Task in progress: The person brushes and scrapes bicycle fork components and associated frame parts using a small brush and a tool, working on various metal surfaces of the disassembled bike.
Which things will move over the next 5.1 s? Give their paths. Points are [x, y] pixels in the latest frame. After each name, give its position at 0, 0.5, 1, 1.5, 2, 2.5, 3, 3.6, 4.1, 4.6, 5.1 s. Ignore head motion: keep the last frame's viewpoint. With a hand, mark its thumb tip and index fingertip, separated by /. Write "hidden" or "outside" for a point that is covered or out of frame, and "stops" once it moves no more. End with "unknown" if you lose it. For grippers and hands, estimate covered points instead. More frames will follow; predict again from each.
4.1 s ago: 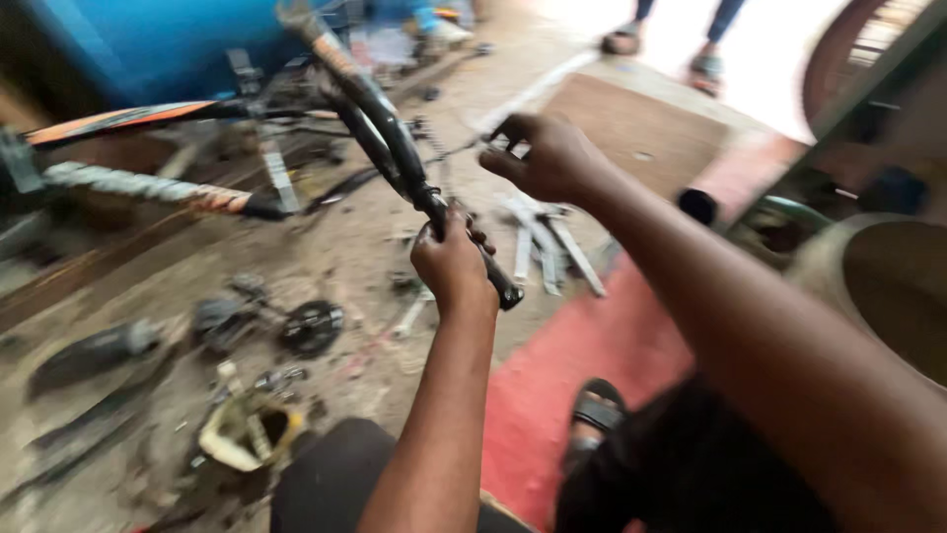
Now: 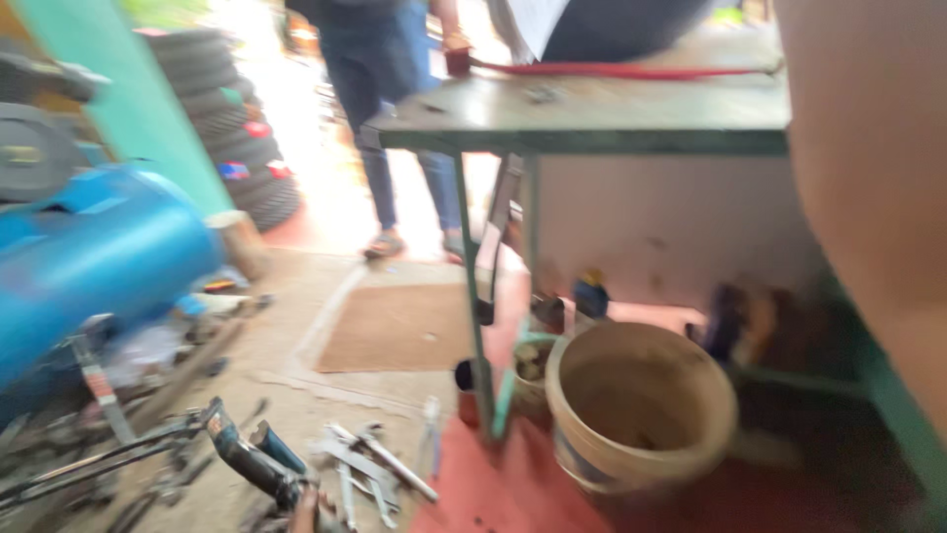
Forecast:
black bicycle fork: [266, 471] outside outside hidden outside outside outside hidden hidden hidden outside
left hand: [198, 477]/[215, 482] outside outside outside outside outside outside outside outside outside outside

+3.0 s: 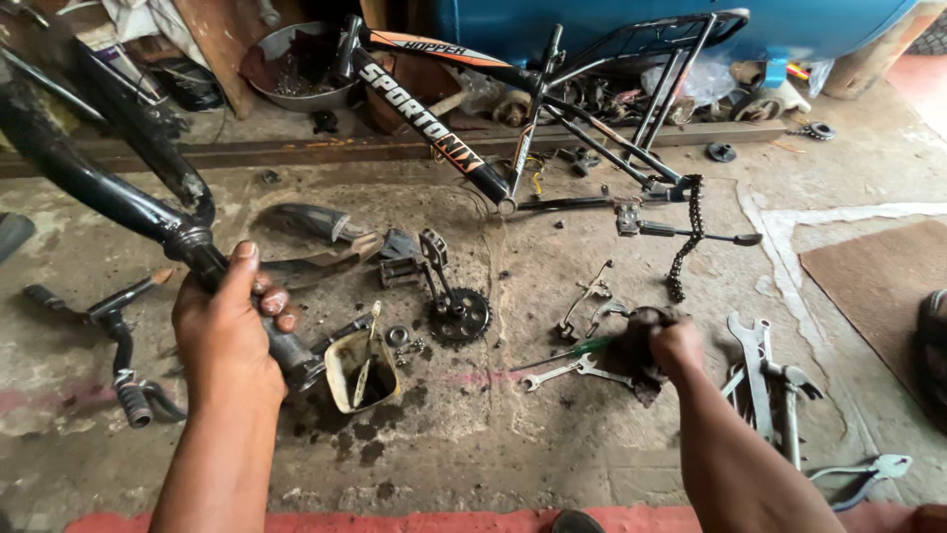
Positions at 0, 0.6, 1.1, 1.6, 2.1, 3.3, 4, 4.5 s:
black bicycle fork: [155, 215] [32, 242] [52, 270] [39, 273] [86, 285] outside [97, 59] [94, 65]
small white toothbrush: [365, 355] [365, 355] [380, 355] [387, 363] [380, 326] [123, 85] [90, 175] [51, 147]
left hand: [249, 246]/[239, 260] [175, 302]/[148, 313] [167, 319]/[151, 330] [179, 337]/[158, 347] [204, 332]/[182, 342] [132, 198]/[101, 175] [196, 182]/[210, 186] [206, 181]/[213, 187]
right hand: [655, 329]/[660, 327] [539, 264]/[549, 249] [381, 372]/[376, 354] [389, 375]/[392, 368] [411, 336]/[413, 326] [316, 130]/[321, 125] [297, 172]/[321, 164] [290, 153]/[306, 130]

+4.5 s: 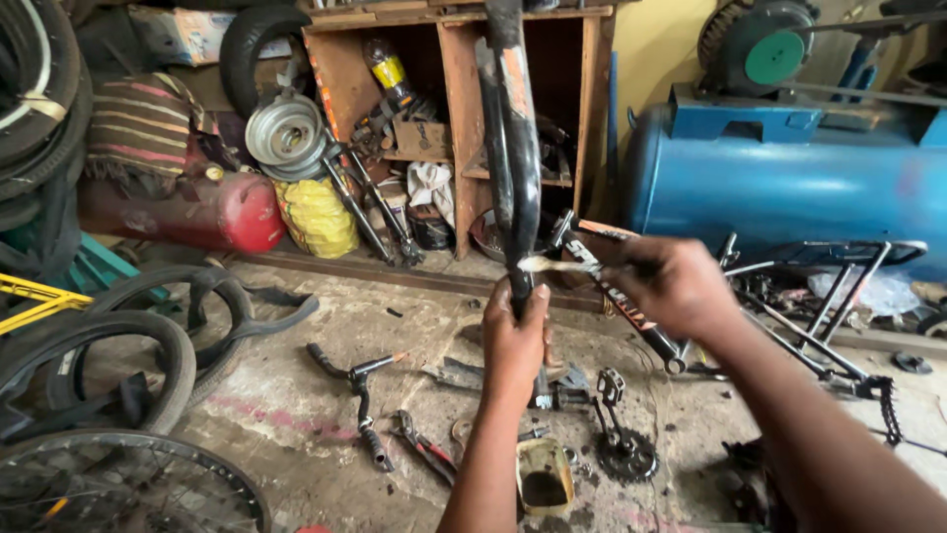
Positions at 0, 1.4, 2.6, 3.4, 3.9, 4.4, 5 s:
black bicycle fork: [518, 230] [541, 234] [540, 232] [528, 241] [526, 245] stops
small white toothbrush: [574, 266] [580, 271] [566, 258] [588, 251] [588, 267] [614, 268] [636, 269]
left hand: [549, 291]/[543, 294] [558, 282]/[541, 274] [512, 277]/[553, 296] [548, 290]/[548, 290] [550, 291]/[545, 283] [557, 295]/[553, 289] [538, 288]/[540, 285]
right hand: [604, 283]/[609, 273] [613, 272]/[612, 253] [602, 282]/[608, 268] [608, 271]/[615, 263] [600, 291]/[601, 288] [610, 280]/[610, 276] [616, 285]/[616, 278]

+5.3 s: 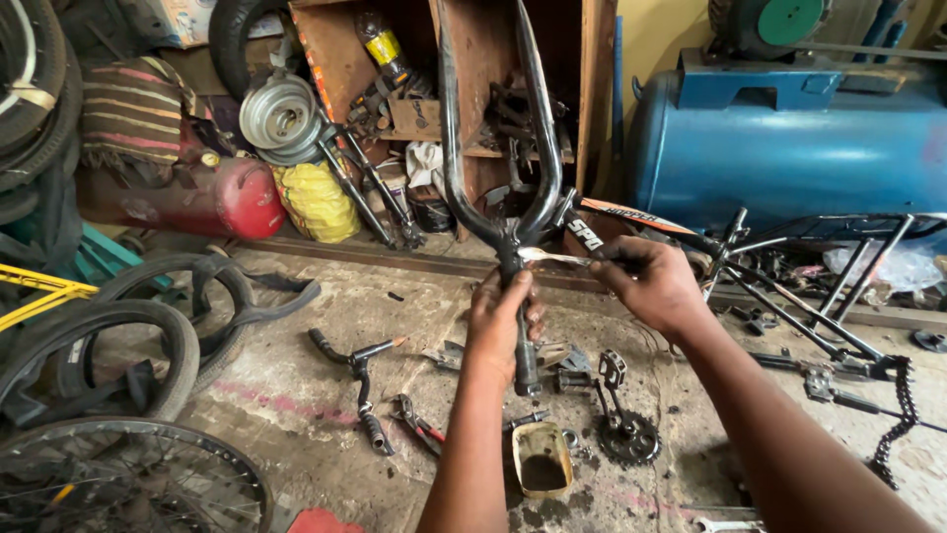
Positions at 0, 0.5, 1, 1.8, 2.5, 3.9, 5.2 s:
black bicycle fork: [506, 237] [495, 236] [487, 229] [471, 222] [461, 226] [486, 292] [510, 263]
small white toothbrush: [570, 259] [561, 258] [532, 261] [539, 261] [548, 260] hidden [554, 308]
left hand: [527, 271]/[528, 271] [545, 277]/[531, 274] [525, 276]/[525, 276] [516, 280]/[512, 273] [444, 256]/[509, 280] [495, 316]/[510, 334] [486, 283]/[541, 311]
right hand: [593, 267]/[595, 262] [580, 269]/[580, 265] [559, 271]/[557, 265] [566, 268]/[564, 263] [568, 274]/[568, 271] [576, 437]/[570, 439] [584, 316]/[586, 306]

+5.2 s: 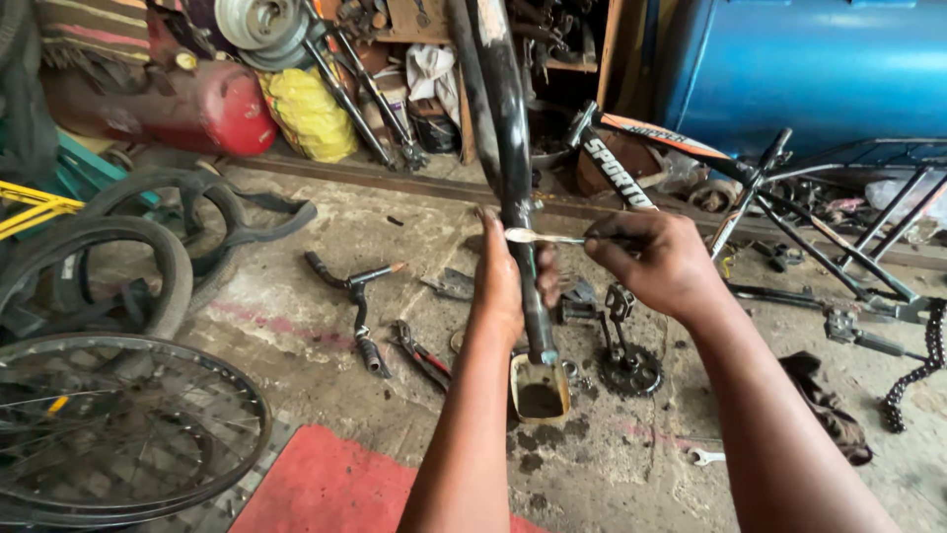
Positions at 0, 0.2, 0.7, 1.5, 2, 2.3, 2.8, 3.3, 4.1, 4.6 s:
black bicycle fork: [512, 185] [499, 172] [490, 164] [501, 120] [494, 104] [482, 107] [501, 110] [505, 118] [547, 171] [546, 172]
small white toothbrush: [559, 238] [572, 287] [576, 278] [577, 235] [573, 233] [574, 249] [563, 239] [588, 244] [568, 221] [569, 217]
left hand: [483, 208]/[545, 242] [466, 197]/[522, 220] [502, 201]/[510, 196] [527, 151]/[523, 148] [523, 133]/[515, 138] [481, 126]/[506, 148] [499, 141]/[524, 152] [498, 147]/[545, 144] [529, 247]/[500, 230] [539, 237]/[517, 226]
right hand: [593, 249]/[597, 238] [603, 287]/[602, 275] [605, 281]/[607, 272] [604, 242]/[607, 231] [598, 235]/[601, 221] [600, 251]/[605, 236] [589, 249]/[590, 242] [610, 251]/[610, 242] [594, 231]/[600, 220] [595, 231]/[603, 218]

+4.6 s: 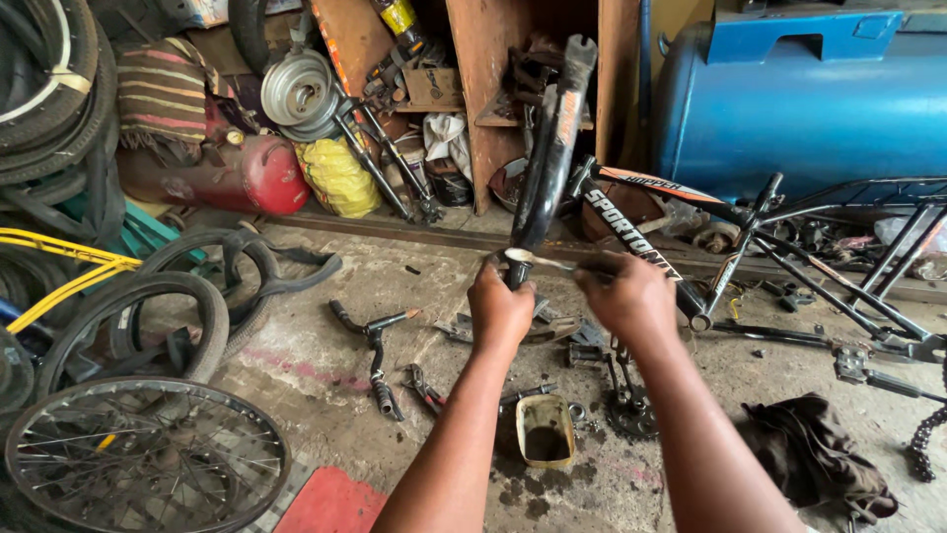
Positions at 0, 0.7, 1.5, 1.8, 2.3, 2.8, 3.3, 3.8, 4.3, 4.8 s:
black bicycle fork: [533, 222] [514, 227] [490, 233] [487, 238] [494, 231] [450, 216] [457, 223] [440, 231] [476, 210] [468, 245]
small white toothbrush: [553, 262] [551, 261] [548, 268] [571, 258] [536, 234] [505, 239] [454, 228] [522, 217] [510, 247] [542, 210]
left hand: [529, 281]/[509, 271] [530, 267]/[516, 258] [473, 244]/[512, 267] [481, 248]/[512, 268] [525, 259]/[486, 229] [430, 213]/[467, 233] [424, 212]/[467, 234] [457, 219]/[455, 245] [486, 235]/[465, 247] [465, 222]/[442, 222]
right hand: [576, 274]/[585, 262] [574, 276]/[589, 263] [567, 283]/[573, 278] [587, 273]/[593, 268] [565, 255]/[579, 245] [527, 266]/[535, 267] [472, 250]/[491, 224] [549, 242]/[560, 229] [522, 260]/[526, 249] [559, 235]/[569, 226]

